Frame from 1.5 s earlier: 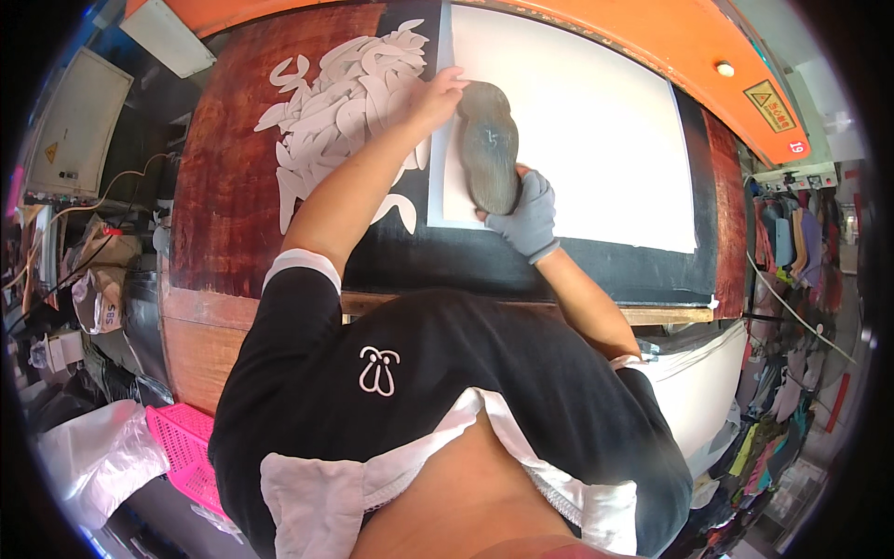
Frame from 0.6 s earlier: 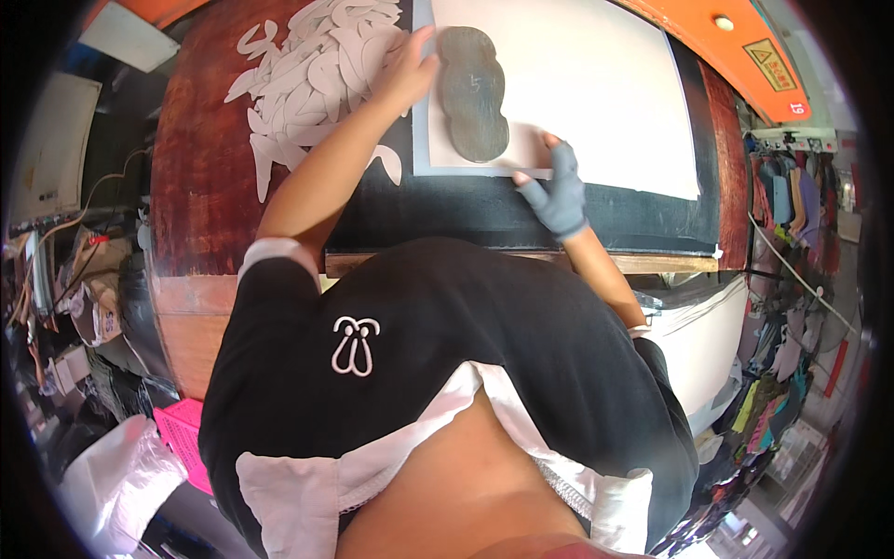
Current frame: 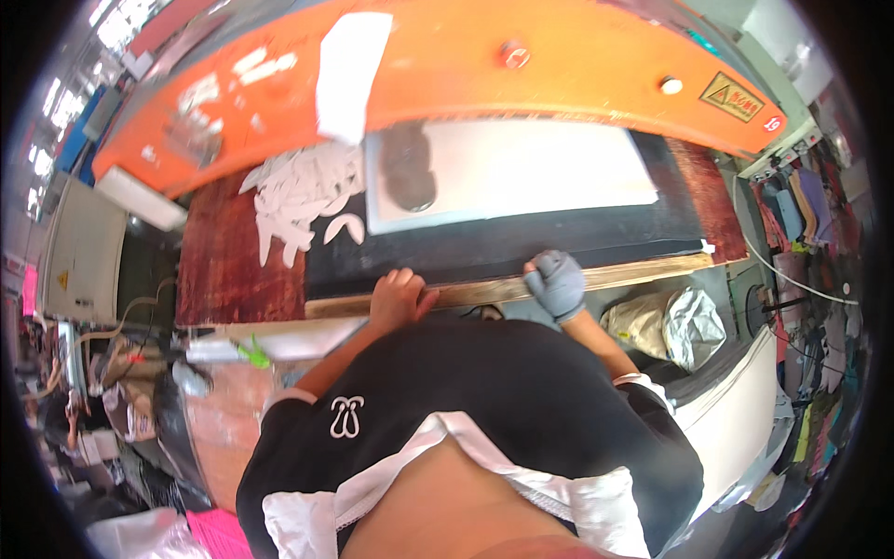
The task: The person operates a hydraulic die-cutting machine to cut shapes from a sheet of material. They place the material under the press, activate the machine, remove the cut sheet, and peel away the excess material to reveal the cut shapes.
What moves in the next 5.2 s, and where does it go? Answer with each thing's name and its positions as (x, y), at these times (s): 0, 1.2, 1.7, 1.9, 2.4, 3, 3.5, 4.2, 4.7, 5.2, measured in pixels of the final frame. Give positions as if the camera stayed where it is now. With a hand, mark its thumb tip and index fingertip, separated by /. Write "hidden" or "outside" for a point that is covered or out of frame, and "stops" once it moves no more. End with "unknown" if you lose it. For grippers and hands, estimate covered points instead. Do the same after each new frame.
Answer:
sole-shaped metal cutting die: (408, 165) hidden (408, 225) (409, 264) (429, 335) (487, 342) (477, 350) (441, 257) hidden hidden
wooden sliding press table with black mat: (468, 249) (486, 280) (475, 375) (457, 449) outside outside outside (451, 388) (509, 305) (496, 259)
pale pink material sheet: (510, 165) hidden (512, 247) (510, 325) (506, 421) (506, 421) (506, 421) (488, 295) hidden hidden
left hand: (429, 289)/(414, 292) (409, 258)/(402, 266) (430, 337)/(420, 342) (442, 399)/(434, 402) (436, 434)/(421, 409) (433, 449)/(425, 426) (420, 438)/(415, 418) (383, 335)/(378, 307) (400, 340)/(398, 345) (389, 283)/(384, 289)
right hand: (528, 268)/(536, 267) (569, 244)/(573, 240) (586, 312)/(591, 315) (562, 362)/(571, 349) (427, 399)/(445, 359) (488, 400)/(508, 380) (484, 408)/(504, 387) (482, 391)/(491, 388) (537, 322)/(546, 323) (609, 217)/(605, 223)

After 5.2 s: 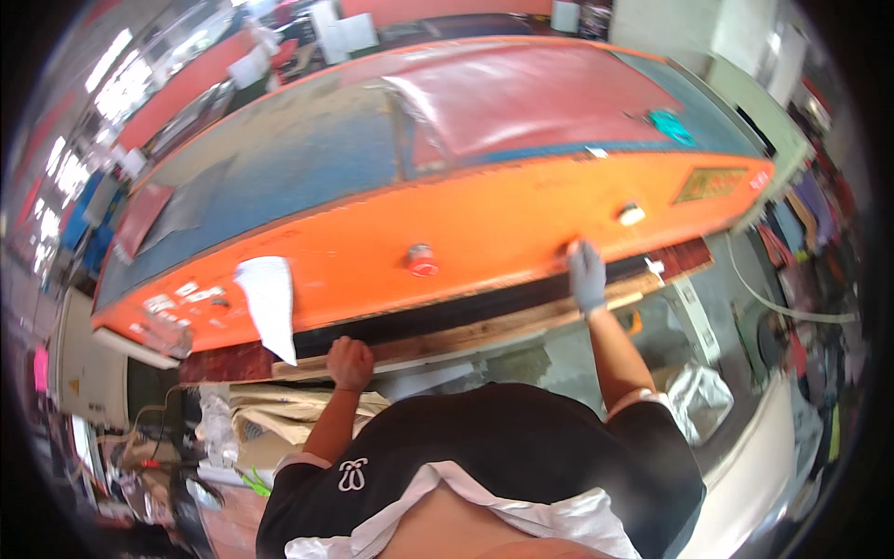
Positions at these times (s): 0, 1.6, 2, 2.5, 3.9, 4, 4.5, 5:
sole-shaped metal cutting die: hidden (410, 389) (459, 391) (451, 378) hidden hidden hidden (443, 356)
wooden sliding press table with black mat: (454, 316) (427, 523) (427, 523) (427, 523) (522, 306) (521, 305) (501, 350) (466, 479)
pale pink material sheet: hidden (451, 397) (451, 397) (451, 397) hidden hidden hidden (464, 360)
left hand: (364, 346)/(361, 351) (422, 466)/(404, 443) (424, 476)/(408, 455) (424, 470)/(402, 447) (396, 334)/(388, 340) (396, 330)/(386, 336) (421, 367)/(407, 369) (458, 482)/(447, 478)
right hand: (570, 254)/(568, 260) (419, 429)/(434, 390) (464, 426)/(485, 388) (459, 417)/(475, 382) (516, 315)/(526, 314) (516, 313)/(527, 311) (540, 345)/(549, 343) (518, 417)/(535, 393)

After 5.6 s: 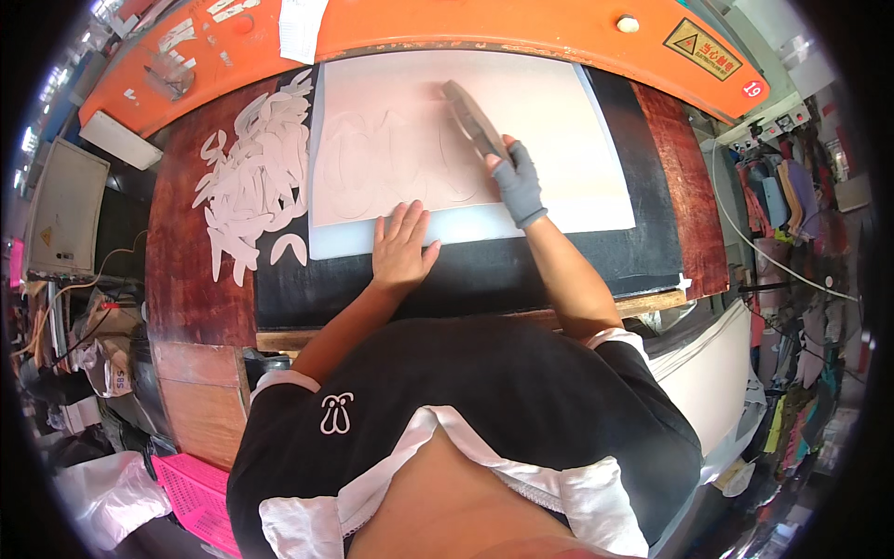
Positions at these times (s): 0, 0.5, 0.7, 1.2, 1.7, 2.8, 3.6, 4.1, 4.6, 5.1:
sole-shaped metal cutting die: (475, 123) (498, 140) (501, 140) (506, 143) hidden hidden (520, 324) (568, 331) (565, 344) (571, 372)
wooden sliding press table with black mat: (447, 271) (447, 271) (447, 271) (489, 276) (507, 316) (532, 354) (507, 531) (507, 531) (507, 531) (528, 526)
pale pink material sheet: (461, 133) (461, 133) (461, 133) (479, 160) hidden hidden (508, 388) (508, 388) (508, 388) (513, 421)
left hand: (436, 244)/(425, 212) (435, 245)/(424, 215) (442, 244)/(433, 213) (442, 236)/(434, 215) (458, 300)/(447, 307) (459, 304)/(442, 307) (484, 412)/(482, 391) (476, 430)/(474, 413) (475, 428)/(477, 413) (472, 416)/(470, 407)
right hand: (480, 166)/(502, 141) (494, 193)/(523, 154) (516, 210)/(545, 178) (523, 288)/(530, 287) (693, 243)/(684, 239) (559, 304)/(567, 301) (510, 374)/(544, 347) (552, 378)/(580, 352) (555, 390)/(586, 374) (540, 461)/(545, 462)

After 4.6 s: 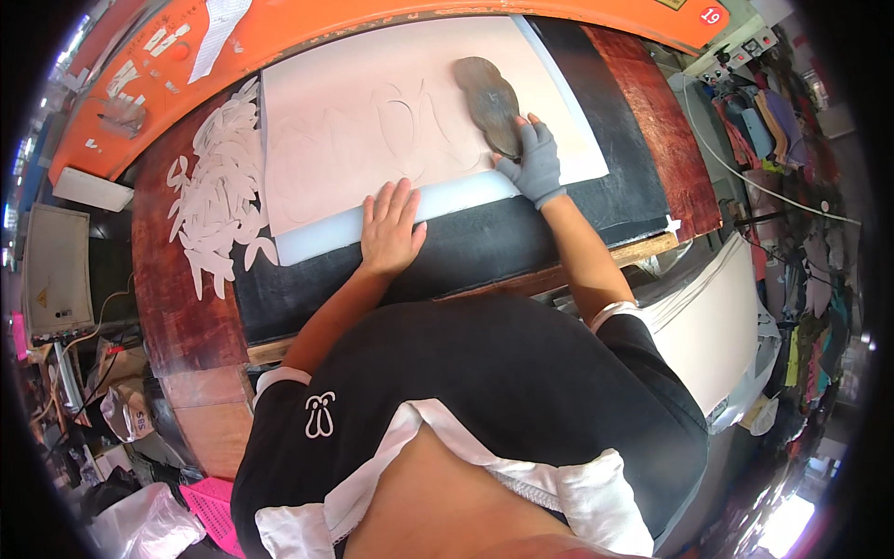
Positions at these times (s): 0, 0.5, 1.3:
wooden sliding press table with black mat: (447, 243) (484, 250) (558, 305)
left hand: (421, 226)/(414, 192) (414, 207)/(401, 177) (429, 268)/(419, 276)
right hand: (498, 157)/(520, 123) (514, 261)/(520, 260) (561, 237)/(564, 228)

